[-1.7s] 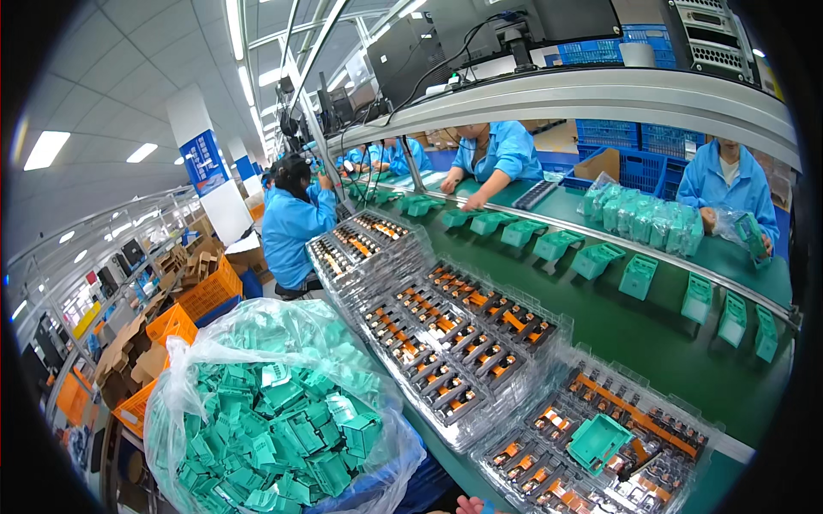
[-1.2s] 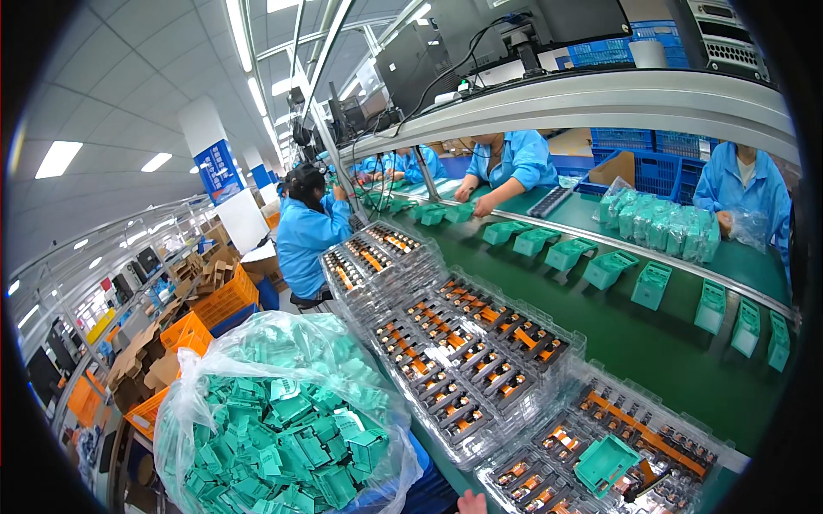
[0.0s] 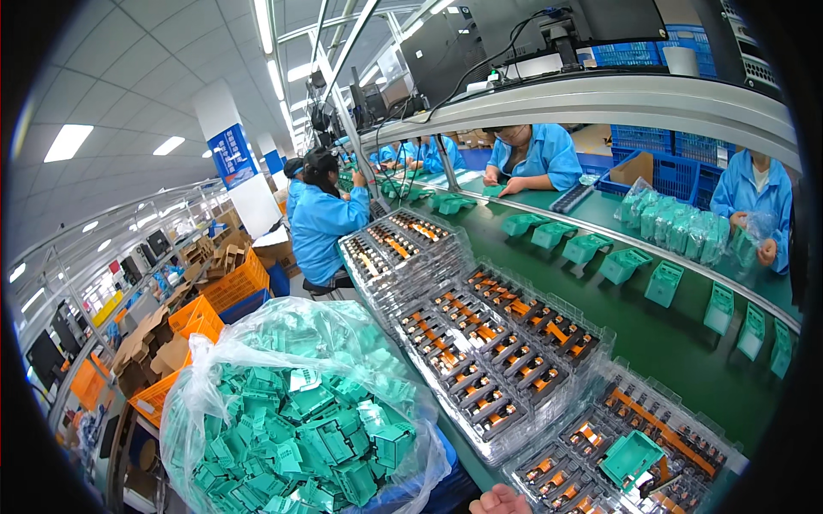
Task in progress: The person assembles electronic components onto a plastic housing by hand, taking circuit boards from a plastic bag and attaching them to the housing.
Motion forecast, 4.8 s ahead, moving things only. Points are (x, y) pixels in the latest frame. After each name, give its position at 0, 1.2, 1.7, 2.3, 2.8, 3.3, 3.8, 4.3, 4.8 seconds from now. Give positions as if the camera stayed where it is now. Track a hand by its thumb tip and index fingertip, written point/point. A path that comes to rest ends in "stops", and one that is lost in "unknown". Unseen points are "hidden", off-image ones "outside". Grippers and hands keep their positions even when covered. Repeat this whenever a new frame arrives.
left hand: outside outside outside outside outside outside outside outside (565, 484)/(574, 457)
right hand: (526, 497)/(498, 487) (479, 511)/(479, 508) (490, 511)/(489, 510) outside outside outside outside outside (665, 490)/(664, 478)

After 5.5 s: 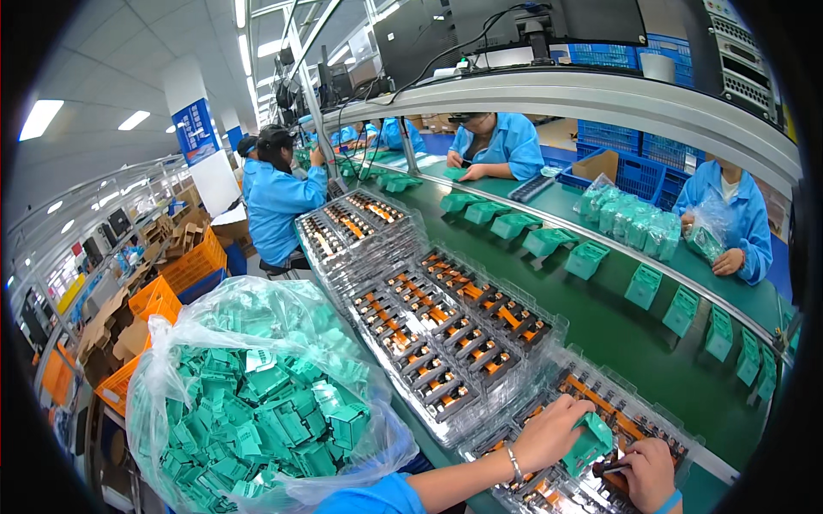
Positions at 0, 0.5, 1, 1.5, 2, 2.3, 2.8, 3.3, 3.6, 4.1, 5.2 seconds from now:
green plastic housing: (588, 443) (571, 401) (558, 385) (541, 409) (552, 436) (554, 450) (565, 461) (672, 337) (628, 335) (599, 330) (581, 324)
black component with orange flex cable: (612, 466) (655, 431) (642, 419) (613, 419) (593, 431) (588, 439) (589, 455) (688, 344) (641, 335) (612, 330) (596, 325)
left hand: (580, 428)/(589, 407) (561, 391)/(571, 390) (543, 399)/(550, 388) (527, 430)/(520, 398) (538, 456)/(530, 419) (539, 470)/(537, 429) (547, 478)/(549, 439) (500, 457)/(502, 431) (461, 485)/(465, 469) (463, 485)/(469, 475) (299, 492)/(298, 467)
right hand: (626, 469)/(628, 457) (660, 431)/(663, 411) (648, 415)/(645, 399) (608, 431)/(617, 409) (587, 449)/(594, 432) (584, 451)/(589, 440) (580, 464)/(585, 456) (680, 349)/(685, 349) (635, 336)/(642, 337) (613, 330)/(621, 329) (549, 417)/(543, 402)

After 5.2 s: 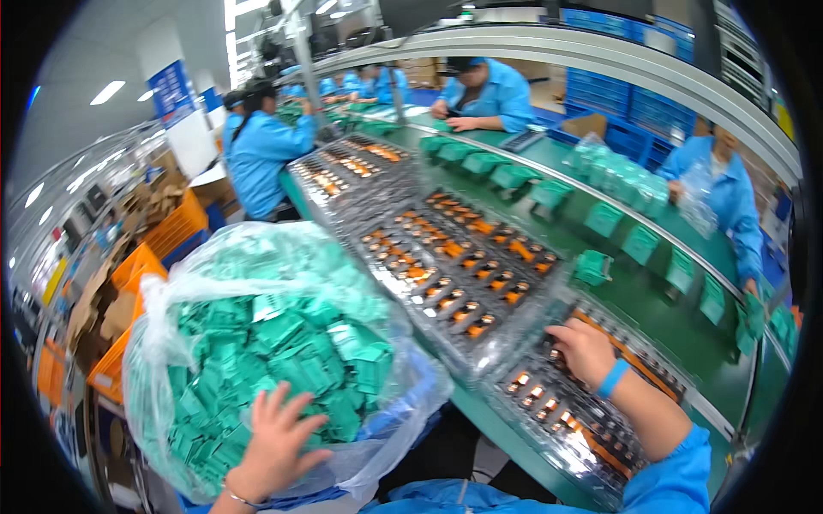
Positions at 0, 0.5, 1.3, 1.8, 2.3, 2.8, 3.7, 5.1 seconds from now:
green plastic housing: hidden hidden (313, 470) (542, 390) (518, 350) (493, 369) (549, 370) (587, 270)
black component with orange flex cable: hidden hidden (576, 322) (581, 385) (606, 359) (610, 353) (584, 362) (601, 270)
left hand: (323, 452)/(321, 423) (308, 388)/(301, 346) (282, 494)/(298, 414) (521, 376)/(552, 376) (504, 366)/(517, 358) (479, 385)/(490, 365) (550, 393)/(540, 376) (357, 387)/(345, 358)
right hand: (560, 347)/(554, 333) (546, 336)/(557, 328) (577, 325)/(579, 313) (582, 392)/(575, 381) (613, 345)/(606, 343) (610, 358)/(607, 346) (587, 375)/(588, 361) (597, 272)/(603, 273)

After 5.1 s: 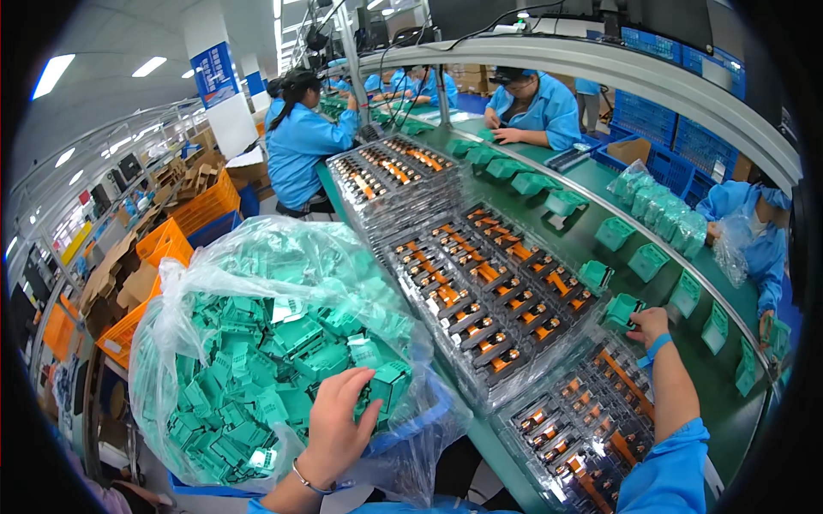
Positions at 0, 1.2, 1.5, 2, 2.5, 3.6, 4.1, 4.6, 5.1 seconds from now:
green plastic housing: (386, 385) (562, 441) (623, 438) (557, 436) (503, 404) (543, 426) (554, 427) (561, 440) (566, 446)
black component with orange flex cable: hidden hidden hidden hidden (644, 490) (644, 435) (620, 438) (602, 433) (591, 443)
left hand: (376, 403)/(369, 374) (531, 445)/(529, 403) (558, 445)/(561, 408) (545, 439)/(549, 419) (505, 423)/(513, 396) (520, 447)/(523, 418) (538, 446)/(529, 414) (547, 459)/(545, 424) (551, 465)/(551, 428)
right hand: (633, 314)/(638, 317) (584, 476)/(585, 433) (603, 470)/(623, 439) (660, 461)/(674, 442) (634, 497)/(637, 491) (627, 445)/(645, 412) (606, 447)/(613, 431) (593, 442)/(598, 430) (582, 448)/(587, 437)

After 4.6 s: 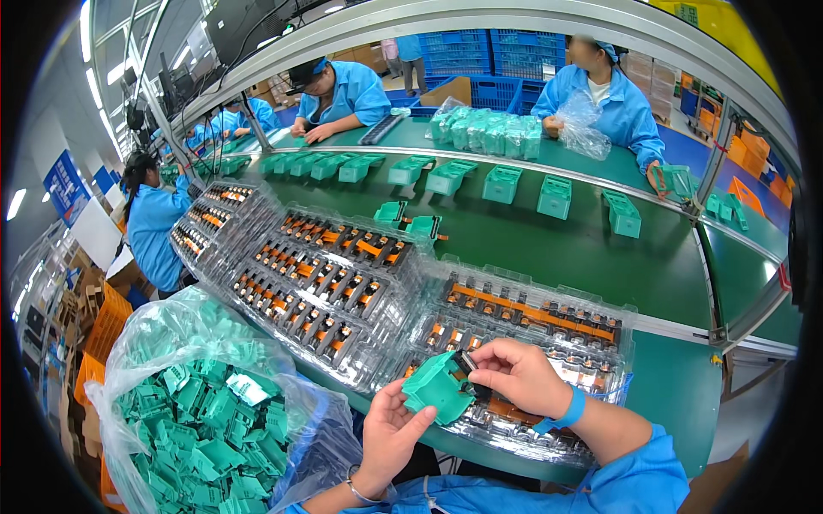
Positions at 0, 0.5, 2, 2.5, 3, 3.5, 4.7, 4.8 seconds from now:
green plastic housing: (438, 388) (445, 391) (465, 241) (432, 243) stops
green plastic housing: hidden hidden (263, 444) (239, 432) (284, 420) (376, 408) (423, 387) (425, 388)
black component with orange flex cable: (467, 366) (468, 377) (480, 238) (448, 244) stops
black component with orange flex cable: hidden hidden hidden hidden (492, 415) (429, 392) (465, 376) (465, 377)
left hand: (434, 411)/(413, 380) (440, 415)/(419, 381) (268, 455)/(255, 435) (219, 440)/(211, 425) (287, 421)/(299, 391) (385, 416)/(389, 396) (408, 411)/(403, 397) (415, 414)/(406, 400)
right hand: (474, 376)/(474, 362) (470, 385)/(472, 372) (493, 237)/(497, 238) (542, 264)/(538, 263) (504, 438)/(495, 424) (431, 416)/(443, 396) (473, 394)/(479, 379) (472, 393)/(479, 380)

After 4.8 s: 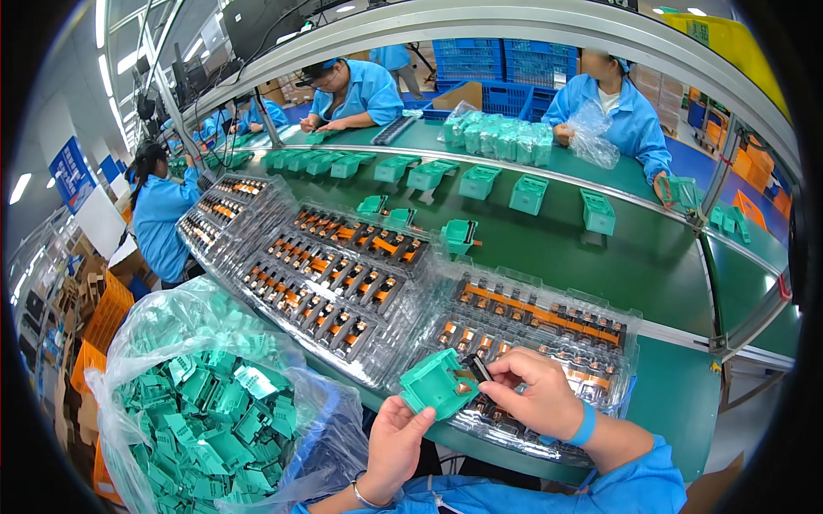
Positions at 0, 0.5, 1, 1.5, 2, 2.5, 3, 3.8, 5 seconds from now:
green plastic housing: (437, 384) (443, 388) (457, 397) (561, 233) (521, 244) (496, 241) stops
black component with orange flex cable: (481, 373) (477, 375) (483, 387) (581, 235) (535, 242) (511, 239) stops
black component with orange flex cable: hidden hidden hidden hidden hidden (418, 376) (428, 376) (474, 365) (492, 340)
left hand: (427, 410)/(418, 396) (442, 419)/(427, 401) (454, 431)/(437, 414) (429, 417)/(413, 387) (306, 448)/(286, 429) (270, 440)/(254, 418) (263, 435)/(229, 411) (271, 393)/(256, 366) (242, 427)/(198, 415)
right hand: (486, 389)/(493, 376) (483, 388)/(488, 377) (482, 398)/(488, 387) (578, 239)/(585, 240) (529, 244)/(537, 249) (527, 261)/(522, 261) (430, 393)/(436, 374) (473, 376)/(486, 359) (491, 347)/(488, 331)

